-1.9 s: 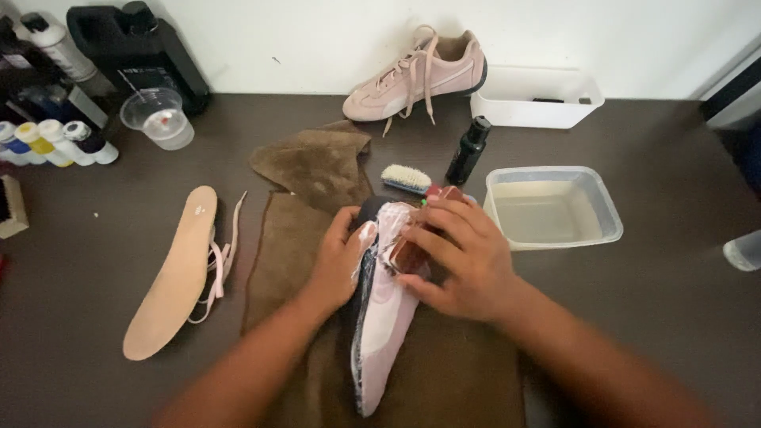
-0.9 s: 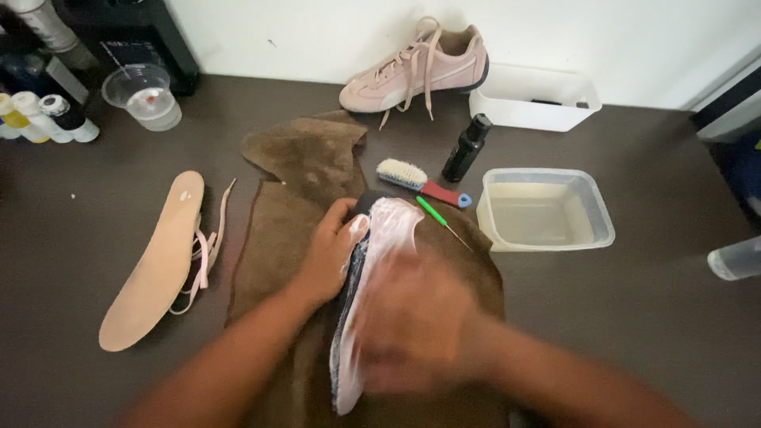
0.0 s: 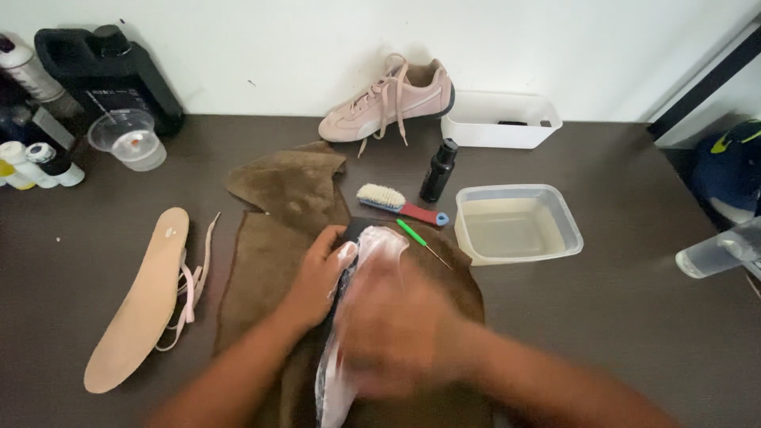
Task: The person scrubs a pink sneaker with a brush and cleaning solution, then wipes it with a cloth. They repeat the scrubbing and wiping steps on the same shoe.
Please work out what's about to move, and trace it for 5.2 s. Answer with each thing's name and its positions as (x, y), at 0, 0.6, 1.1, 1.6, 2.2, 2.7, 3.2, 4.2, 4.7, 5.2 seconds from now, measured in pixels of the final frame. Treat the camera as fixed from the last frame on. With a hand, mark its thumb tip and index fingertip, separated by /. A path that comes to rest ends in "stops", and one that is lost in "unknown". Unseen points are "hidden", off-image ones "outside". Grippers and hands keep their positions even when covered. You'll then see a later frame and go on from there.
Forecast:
unlaced pink sneaker: (345, 315) (353, 335) (356, 313) (348, 307) (337, 292) (317, 291) (298, 294) (334, 295) (340, 299) (350, 303)
wooden shoe brush: (357, 339) (371, 296) hidden outside outside (307, 388) (317, 323) stops
small brown cloth: (291, 184) (291, 184) (291, 184) (291, 184) (291, 184) (291, 184) (291, 184) (328, 132) (293, 205) (315, 207)
left hand: (349, 250)/(355, 244) (353, 247)/(364, 241) (331, 236)/(342, 239) (310, 233)/(323, 241) (285, 217)/(305, 221) (270, 224)/(296, 214) (243, 221)/(287, 206) (284, 232)/(303, 232) (282, 227)/(307, 222) (313, 237)/(313, 232)
right hand: (365, 357)/(346, 336) (368, 345)/(357, 302) (429, 368)/(408, 289) (501, 336)/(445, 308) (406, 372)/(415, 309) (385, 333)/(397, 295) (358, 240)/(363, 217) (349, 162)/(351, 127) (293, 234)/(279, 193) (315, 274)/(289, 252)

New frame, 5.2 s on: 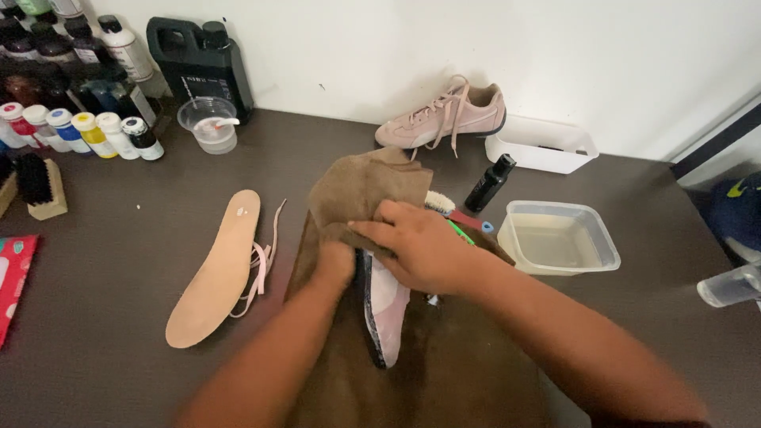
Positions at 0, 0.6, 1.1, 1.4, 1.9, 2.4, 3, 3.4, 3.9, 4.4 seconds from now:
unlaced pink sneaker: (384, 291) (378, 333) (377, 200) (376, 226) (375, 247) (375, 257) (372, 257) (374, 260) (373, 276) (366, 199)
small brown cloth: (366, 196) (368, 238) (369, 290) (371, 316) (387, 359) (451, 391) (435, 383) (462, 215) (347, 186) (360, 272)
left hand: (356, 225)/(355, 221) (435, 192)/(430, 211) (353, 218)/(342, 204) (336, 195)/(352, 205) (332, 192)/(350, 198) (334, 193)/(353, 202) (330, 195)/(352, 204) (335, 197)/(357, 196) (333, 199)/(348, 187) (333, 192)/(336, 198)
right hand: (377, 251)/(356, 228) (376, 313)/(354, 291) (384, 373)/(355, 353) (394, 406)/(365, 386) (423, 403)/(409, 395) (461, 353)/(465, 344) (460, 395)/(441, 374) (488, 249)/(482, 205) (372, 196)/(341, 187) (378, 306)/(348, 293)

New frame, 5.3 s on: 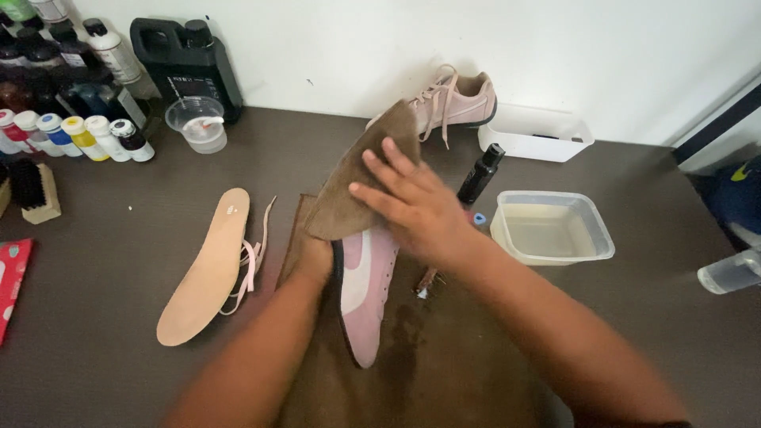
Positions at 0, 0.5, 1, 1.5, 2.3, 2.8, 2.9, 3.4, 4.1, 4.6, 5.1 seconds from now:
unlaced pink sneaker: (365, 279) (360, 223) (354, 244) (354, 222) (359, 258) (362, 325) (364, 313) (362, 249) (361, 257) stops
small brown cloth: (360, 176) (355, 300) (392, 294) (362, 274) (391, 352) (368, 246) (358, 233) (359, 330) (392, 352) (365, 124) (350, 161)
left hand: (357, 206)/(357, 194) (328, 198)/(350, 204) (329, 195)/(361, 195) (329, 196)/(330, 219) (325, 195)/(337, 211) (330, 196)/(342, 208) (331, 197)/(345, 208) (330, 199)/(342, 213) (323, 196)/(332, 211) (331, 186)/(335, 208) (330, 184)/(338, 206)
right hand: (388, 203)/(356, 189) (380, 334)/(345, 319) (446, 309)/(400, 288) (379, 313)/(347, 295) (384, 417)/(353, 410) (414, 278)/(367, 263) (386, 274)/(348, 261) (371, 387)/(341, 376) (449, 364)/(412, 337) (399, 146)/(376, 118) (383, 143)/(367, 138)

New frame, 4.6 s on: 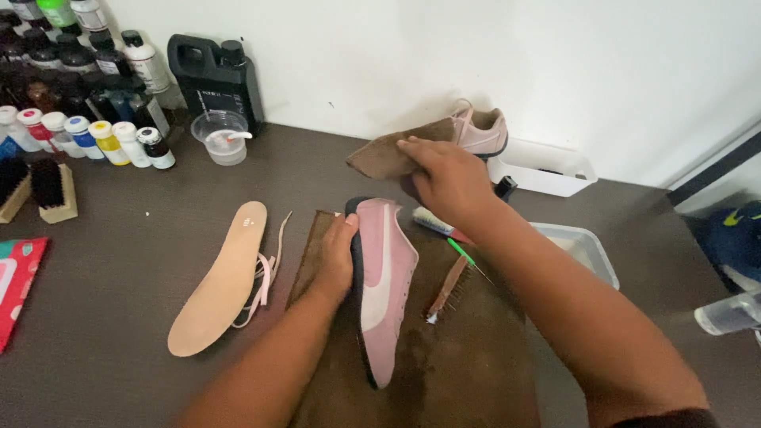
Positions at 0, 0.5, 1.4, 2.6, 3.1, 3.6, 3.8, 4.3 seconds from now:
unlaced pink sneaker: (382, 285) (380, 286) (381, 292) (410, 348) (405, 347) (406, 347) (413, 348) (413, 347)
wooden shoe brush: (448, 289) (448, 289) (456, 314) (469, 307) (470, 320) (451, 365) (474, 297) (459, 366)
small brown cloth: (392, 152) (373, 186) (399, 197) stops
left hand: (354, 209)/(355, 230) (354, 207)/(360, 228) (351, 220)/(358, 233) (427, 277)/(426, 258) (427, 282)/(424, 268) (429, 287)/(427, 269) stops
right hand: (422, 175)/(402, 147) (406, 171)/(389, 165) (476, 321)/(468, 303) (469, 377)/(463, 311) (460, 394)/(468, 299) (458, 421)/(442, 345) (454, 372)/(469, 283) (464, 418)/(435, 352)

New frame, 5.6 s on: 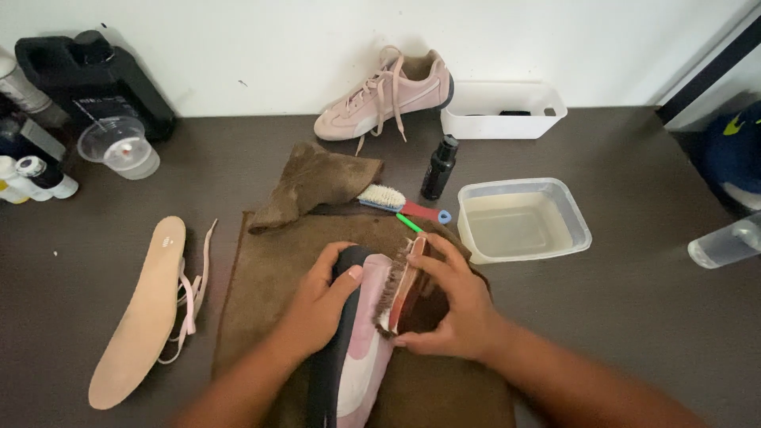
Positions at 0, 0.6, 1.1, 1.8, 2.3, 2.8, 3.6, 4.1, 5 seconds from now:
unlaced pink sneaker: (356, 342) (349, 345) (350, 346) (351, 346) (337, 350) (343, 350) (351, 346) (334, 350) (341, 345)
wooden shoe brush: (402, 287) (388, 353) (406, 282) (398, 274) (370, 370) (382, 316) (394, 268) (364, 372) (373, 338)
right hand: (395, 360)/(395, 268) (401, 404)/(382, 336) (395, 352)/(402, 267) (389, 356)/(392, 256) (385, 415)/(364, 324) (392, 383)/(378, 296) (387, 347)/(394, 248) (375, 414)/(359, 321) (382, 402)/(361, 322)

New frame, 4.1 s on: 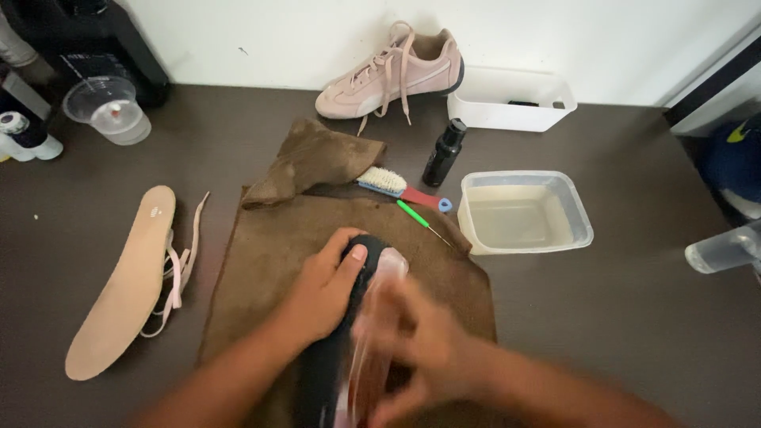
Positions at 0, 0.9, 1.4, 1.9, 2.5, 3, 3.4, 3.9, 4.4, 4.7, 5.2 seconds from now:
unlaced pink sneaker: (339, 339) (345, 333) (350, 333) (339, 331) (354, 330) (338, 332) (337, 335) (347, 334) (344, 331) (351, 329) (342, 329)
wooden shoe brush: (369, 363) (381, 329) (399, 273) (372, 368) (410, 266) (364, 380) (361, 379) (391, 289) (383, 306) (398, 267) (372, 362)
left hand: (359, 249)/(368, 244) (367, 250)/(362, 239) (361, 246)/(359, 238) (361, 250)/(365, 243) (361, 248)/(363, 240) (364, 250)/(365, 243) (364, 249)/(362, 241) (360, 244)/(361, 236) (358, 242)/(359, 234) (353, 241)/(355, 238) (346, 240)/(353, 239)
right hand: (378, 404)/(367, 311) (387, 393)/(370, 312) (385, 345)/(392, 252) (388, 425)/(359, 339) (394, 335)/(403, 248) outside/(347, 365) outside/(346, 362) (384, 364)/(381, 268) (379, 372)/(377, 273) (380, 342)/(387, 247) (378, 407)/(358, 320)

